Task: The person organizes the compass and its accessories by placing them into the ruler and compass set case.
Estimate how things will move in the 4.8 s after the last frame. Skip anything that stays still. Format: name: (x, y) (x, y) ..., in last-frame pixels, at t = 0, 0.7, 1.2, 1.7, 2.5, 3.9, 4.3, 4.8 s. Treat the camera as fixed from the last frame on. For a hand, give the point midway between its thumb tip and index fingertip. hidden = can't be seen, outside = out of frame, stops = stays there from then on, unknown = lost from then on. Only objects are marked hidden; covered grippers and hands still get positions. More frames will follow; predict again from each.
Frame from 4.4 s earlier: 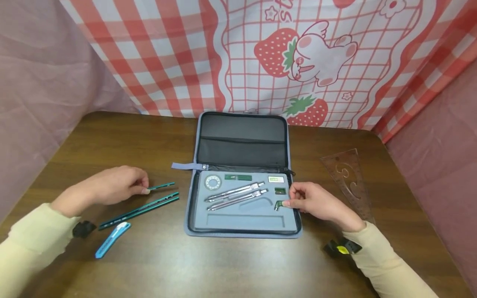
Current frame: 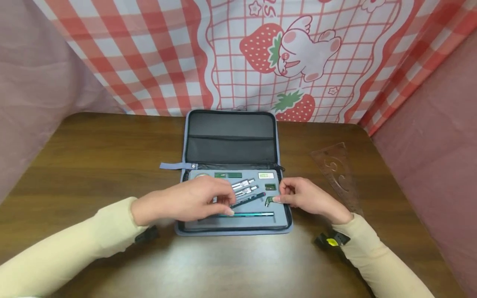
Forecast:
teal pencil: (233, 206) (237, 222) stops
teal pencil: (133, 207) (133, 207) (133, 207) (133, 207) (139, 195) (246, 217) (237, 218) (237, 218)
left hand: (235, 212) (232, 223) (220, 225) (142, 226) (145, 198) (246, 216) (211, 209) (131, 236)

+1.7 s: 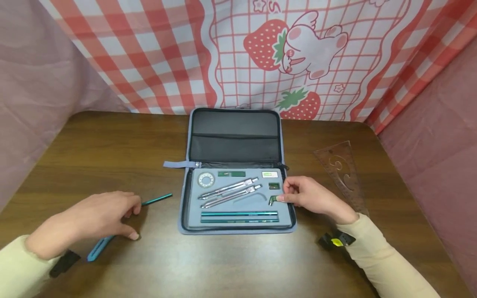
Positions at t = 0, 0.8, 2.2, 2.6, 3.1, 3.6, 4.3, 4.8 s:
teal pencil: (143, 204) (143, 194) (249, 217) (240, 217) stops
blue utility knife: (101, 247) (101, 247) (101, 247) (101, 247) (101, 247) (100, 249) (228, 193) (254, 200)
left hand: (146, 224) (149, 197) (250, 215) (214, 208) (135, 234) (118, 240) (234, 195) (265, 201)

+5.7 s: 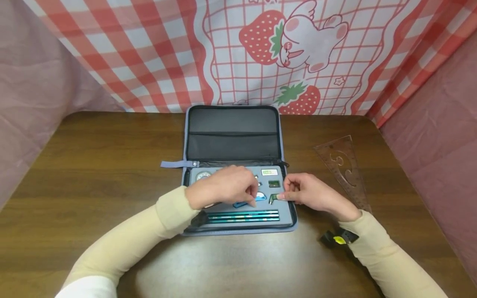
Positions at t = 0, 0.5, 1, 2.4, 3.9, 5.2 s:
clear triangle ruler: (344, 168) (344, 168) (343, 168) (350, 129) (259, 74) (232, 121)
left hand: (259, 201) (223, 148) (191, 130) (196, 122) stops
right hand: (287, 195) (297, 191) (340, 172) (351, 143) (269, 76) (254, 120)

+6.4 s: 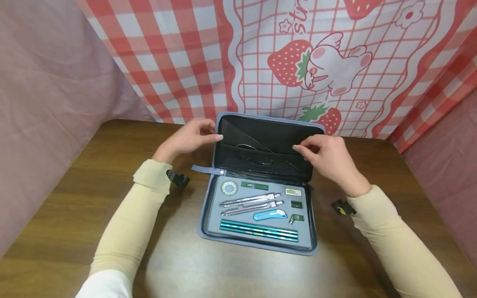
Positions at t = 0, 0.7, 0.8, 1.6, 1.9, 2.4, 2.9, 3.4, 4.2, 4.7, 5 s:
blue zippered compass set case: (262, 181) (264, 192) (264, 200) (263, 209) stops
left hand: (224, 137) (224, 155) (223, 167) (218, 232) (227, 240) (232, 238) (232, 237) (232, 238) (227, 237) (251, 247) (257, 248)
right hand: (301, 151) (314, 184) (314, 187) (317, 187) (318, 186) (325, 203) (330, 242) (313, 266) (267, 255) (289, 246) (289, 246)

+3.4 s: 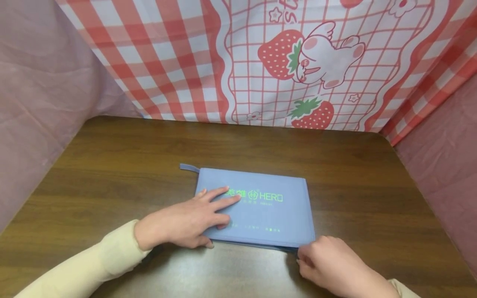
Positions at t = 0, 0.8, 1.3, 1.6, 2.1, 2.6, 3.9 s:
left hand: (223, 237) (218, 237) (243, 247) (248, 248) (249, 254) (237, 246) (190, 198)
right hand: (306, 264) (259, 255) (282, 244) (282, 244) (281, 244) (281, 244) (284, 242)

